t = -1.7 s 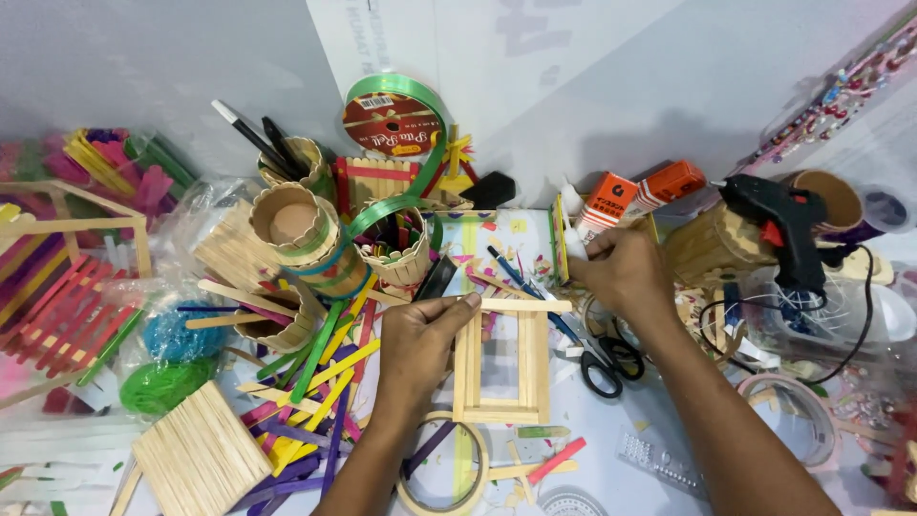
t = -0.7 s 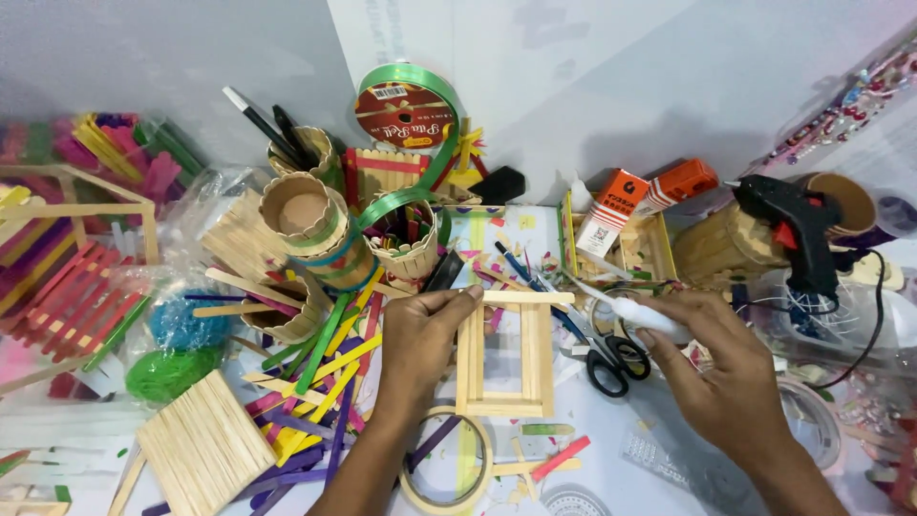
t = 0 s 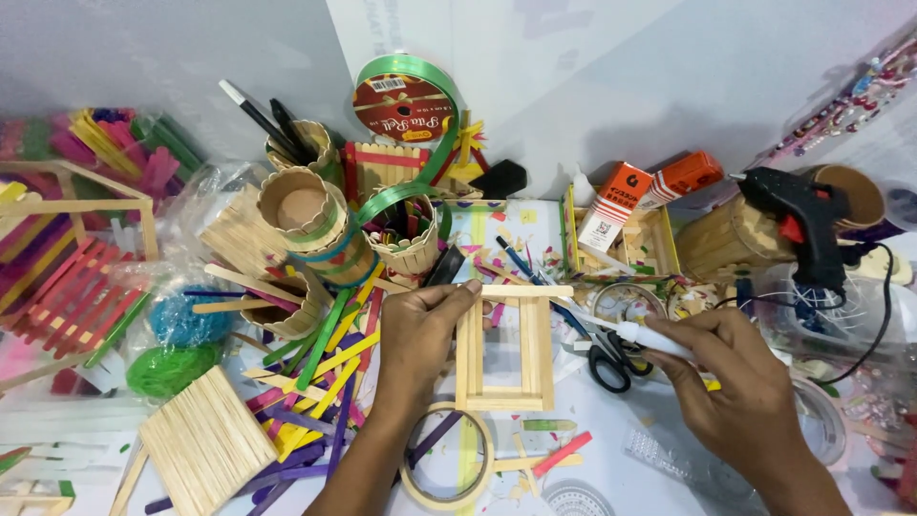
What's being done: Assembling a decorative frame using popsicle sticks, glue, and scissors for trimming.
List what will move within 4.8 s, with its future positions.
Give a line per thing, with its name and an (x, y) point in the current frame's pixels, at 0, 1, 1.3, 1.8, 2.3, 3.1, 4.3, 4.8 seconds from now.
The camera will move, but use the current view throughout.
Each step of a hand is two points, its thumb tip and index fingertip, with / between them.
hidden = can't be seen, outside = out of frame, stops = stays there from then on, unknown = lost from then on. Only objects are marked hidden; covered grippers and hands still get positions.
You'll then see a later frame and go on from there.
rectangular popsicle stick frame: (506, 348) (505, 350) (505, 350) (505, 351) (520, 357) (527, 362) (529, 353) (532, 352)
small white glue bottle with long nozzle: (653, 340) (653, 340) (652, 341) (669, 341) (670, 304) (627, 307) (633, 304) (643, 305)
left hand: (478, 285)/(484, 299) (480, 286)/(482, 312) (480, 285)/(477, 319) (480, 286)/(488, 299) (494, 299)/(490, 301) (511, 298)/(511, 295) (513, 294)/(519, 284) (518, 295)/(522, 281)
right hand: (651, 355)/(654, 314) (655, 352)/(654, 316) (655, 349)/(655, 316) (667, 357)/(669, 315) (641, 306)/(637, 295) (579, 306)/(577, 305) (583, 308)/(583, 297) (593, 306)/(592, 296)

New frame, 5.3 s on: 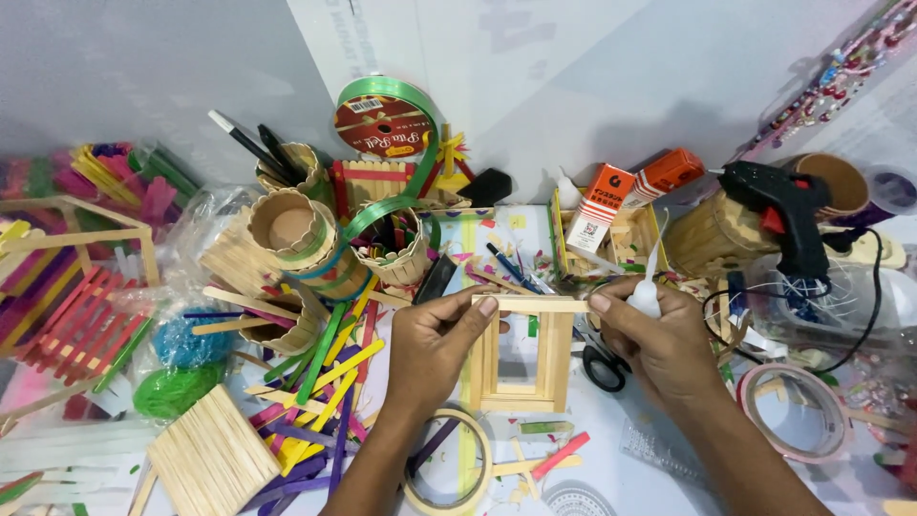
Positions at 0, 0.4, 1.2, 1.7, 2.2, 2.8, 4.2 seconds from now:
rectangular popsicle stick frame: (521, 354) (520, 355) (527, 352) (530, 344) (534, 356) (535, 364) (571, 391)
small white glue bottle with long nozzle: (643, 301) (639, 302) (629, 306) (642, 315) (640, 307) (638, 303) (665, 293)
left hand: (496, 300)/(501, 285) (498, 297)/(503, 284) (497, 306)/(503, 287) (504, 318)/(508, 292) (485, 304)/(507, 288) (483, 305)/(509, 288) (484, 329)/(491, 311)
right hand: (595, 301)/(590, 296) (593, 301)/(589, 295) (581, 312)/(578, 297) (592, 316)/(588, 297) (590, 309)/(586, 294) (589, 310)/(582, 300) (634, 292)/(604, 305)

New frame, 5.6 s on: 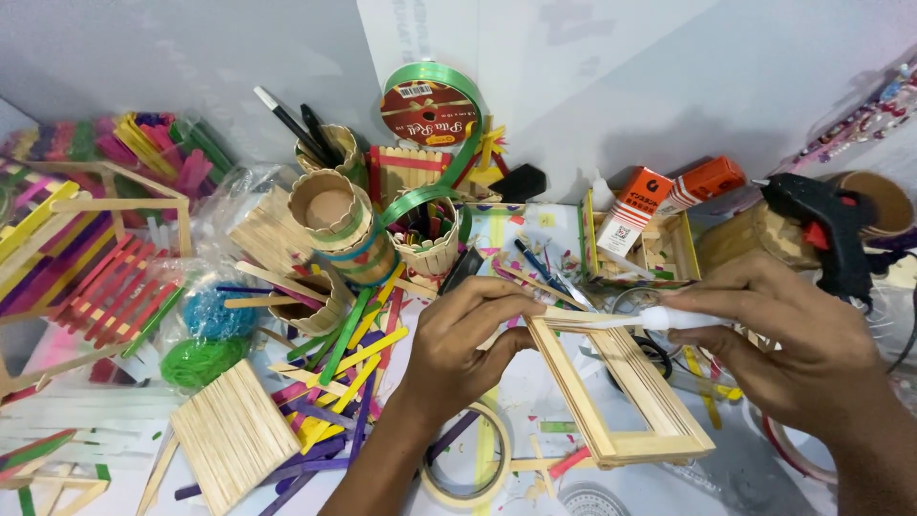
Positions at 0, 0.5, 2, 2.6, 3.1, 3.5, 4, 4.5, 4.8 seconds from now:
small white glue bottle with long nozzle: (678, 318) (672, 315) (674, 318) (675, 318) (678, 319) (751, 300) (729, 307) (684, 335) (682, 336)
right hand: (681, 331)/(665, 292) (678, 326)/(659, 290) (681, 331)/(661, 291) (680, 329)/(663, 294) (683, 329)/(663, 294) (733, 310)/(736, 277) (714, 312)/(723, 289) (655, 340)/(647, 339) (645, 339)/(634, 341)

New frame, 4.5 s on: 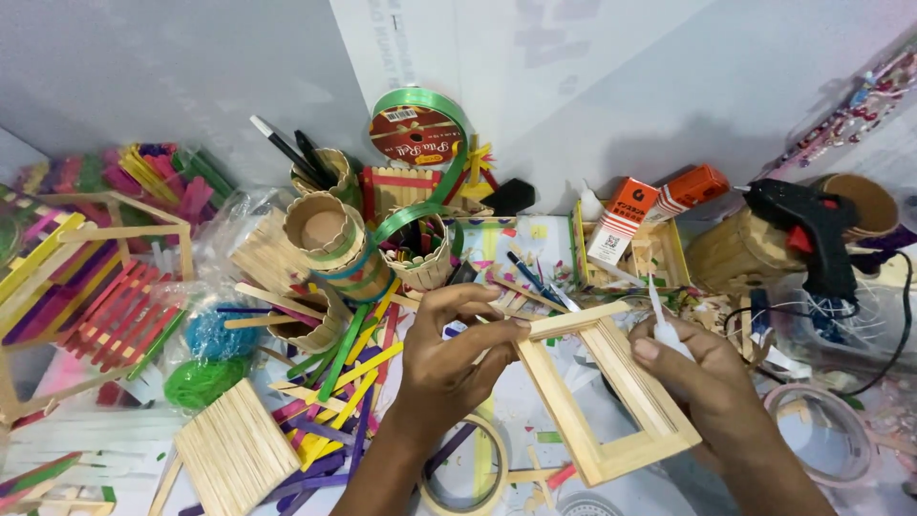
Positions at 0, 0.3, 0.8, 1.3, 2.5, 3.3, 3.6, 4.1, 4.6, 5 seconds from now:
rectangular popsicle stick frame: (603, 393) (601, 393) (625, 412) (637, 413) (613, 386) (610, 385) (606, 390) (482, 271) (499, 243) (498, 242)
small white glue bottle with long nozzle: (669, 341) (668, 342) (661, 322) (693, 326) (709, 342) (695, 331) (681, 327) (719, 317) (739, 324) (733, 323)
left hand: (511, 332)/(521, 328) (509, 331)/(523, 332) (535, 356)/(553, 360) (546, 360)/(540, 358) (551, 342)/(552, 316) (557, 335)/(575, 325) (540, 332)/(551, 326) (504, 312)/(505, 293) (500, 307)/(503, 284) (501, 305)/(505, 291)
right hand: (641, 347)/(634, 346) (631, 347)/(622, 348) (629, 321)/(613, 343) (651, 318)/(646, 342) (661, 325)/(664, 332) (654, 316)/(649, 314) (653, 318)/(631, 319) (703, 321)/(670, 293) (710, 340)/(732, 302) (702, 334)/(723, 300)

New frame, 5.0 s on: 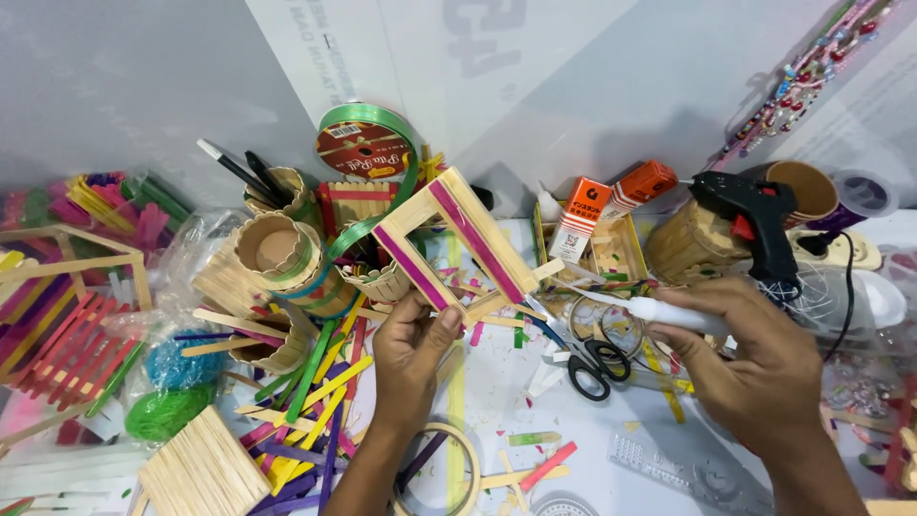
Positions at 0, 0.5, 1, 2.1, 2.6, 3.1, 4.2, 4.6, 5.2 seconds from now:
rectangular popsicle stick frame: (457, 249) (460, 250) (460, 249) (509, 371) (492, 371) (497, 369) (497, 369) (497, 369) (505, 367)
small white glue bottle with long nozzle: (673, 315) (671, 317) (669, 315) (564, 371) (540, 395) (543, 394) (570, 387) (600, 359) (599, 332)
left hand: (454, 313)/(459, 299) (458, 315)/(463, 299) (458, 316)/(462, 293) (499, 347)/(508, 317) (464, 330)/(465, 319) (435, 317)/(442, 312) (384, 320)/(399, 330) (436, 344)/(418, 361) (470, 341)/(473, 315)
right hand: (646, 328)/(662, 293) (644, 328)/(663, 291) (647, 322)/(660, 293) (566, 351)/(536, 353) (531, 374)/(504, 382) (534, 373)/(508, 380) (563, 360)/(533, 383) (602, 335)/(566, 349) (610, 319)/(579, 304)

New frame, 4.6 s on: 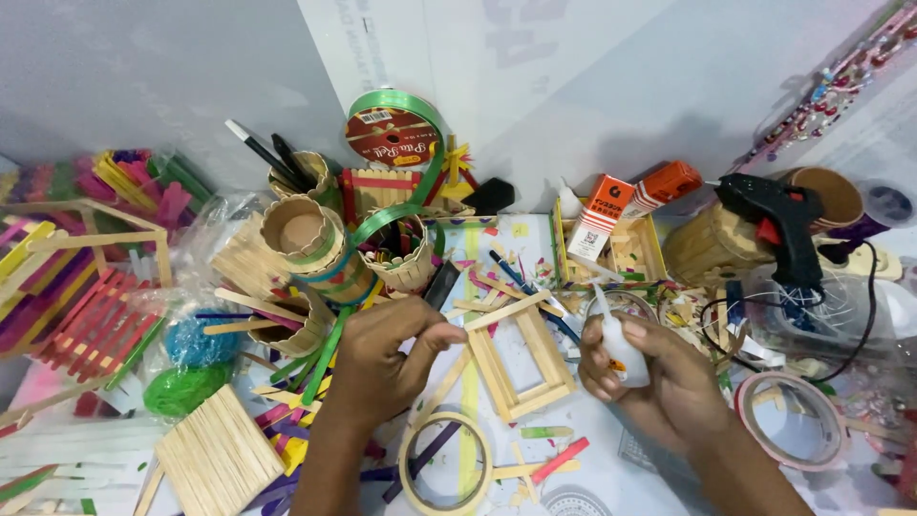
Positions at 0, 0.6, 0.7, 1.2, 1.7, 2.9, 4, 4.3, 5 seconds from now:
rectangular popsicle stick frame: (519, 358) (524, 358) (524, 359) (531, 349) (544, 340) (566, 354) (565, 372) (567, 374) (541, 377)
small white glue bottle with long nozzle: (623, 353) (622, 327) (619, 330) (617, 338) (621, 339) (613, 352) (661, 375) (660, 374) (630, 369)
left hand: (464, 330)/(443, 346) (490, 330)/(493, 305) (495, 333)/(490, 303) (491, 313)/(488, 301) (519, 332)/(473, 263) (554, 387)/(558, 343) (568, 386)/(573, 355) (567, 386)/(575, 358) (560, 377)/(567, 333)
right hand: (626, 329)/(589, 342) (634, 314)/(602, 299) (621, 318)/(600, 303) (565, 342)/(571, 333) (578, 347)/(576, 326) (580, 344)/(570, 335) (597, 349)/(607, 323) (597, 348)/(606, 328) (571, 349)/(578, 330)

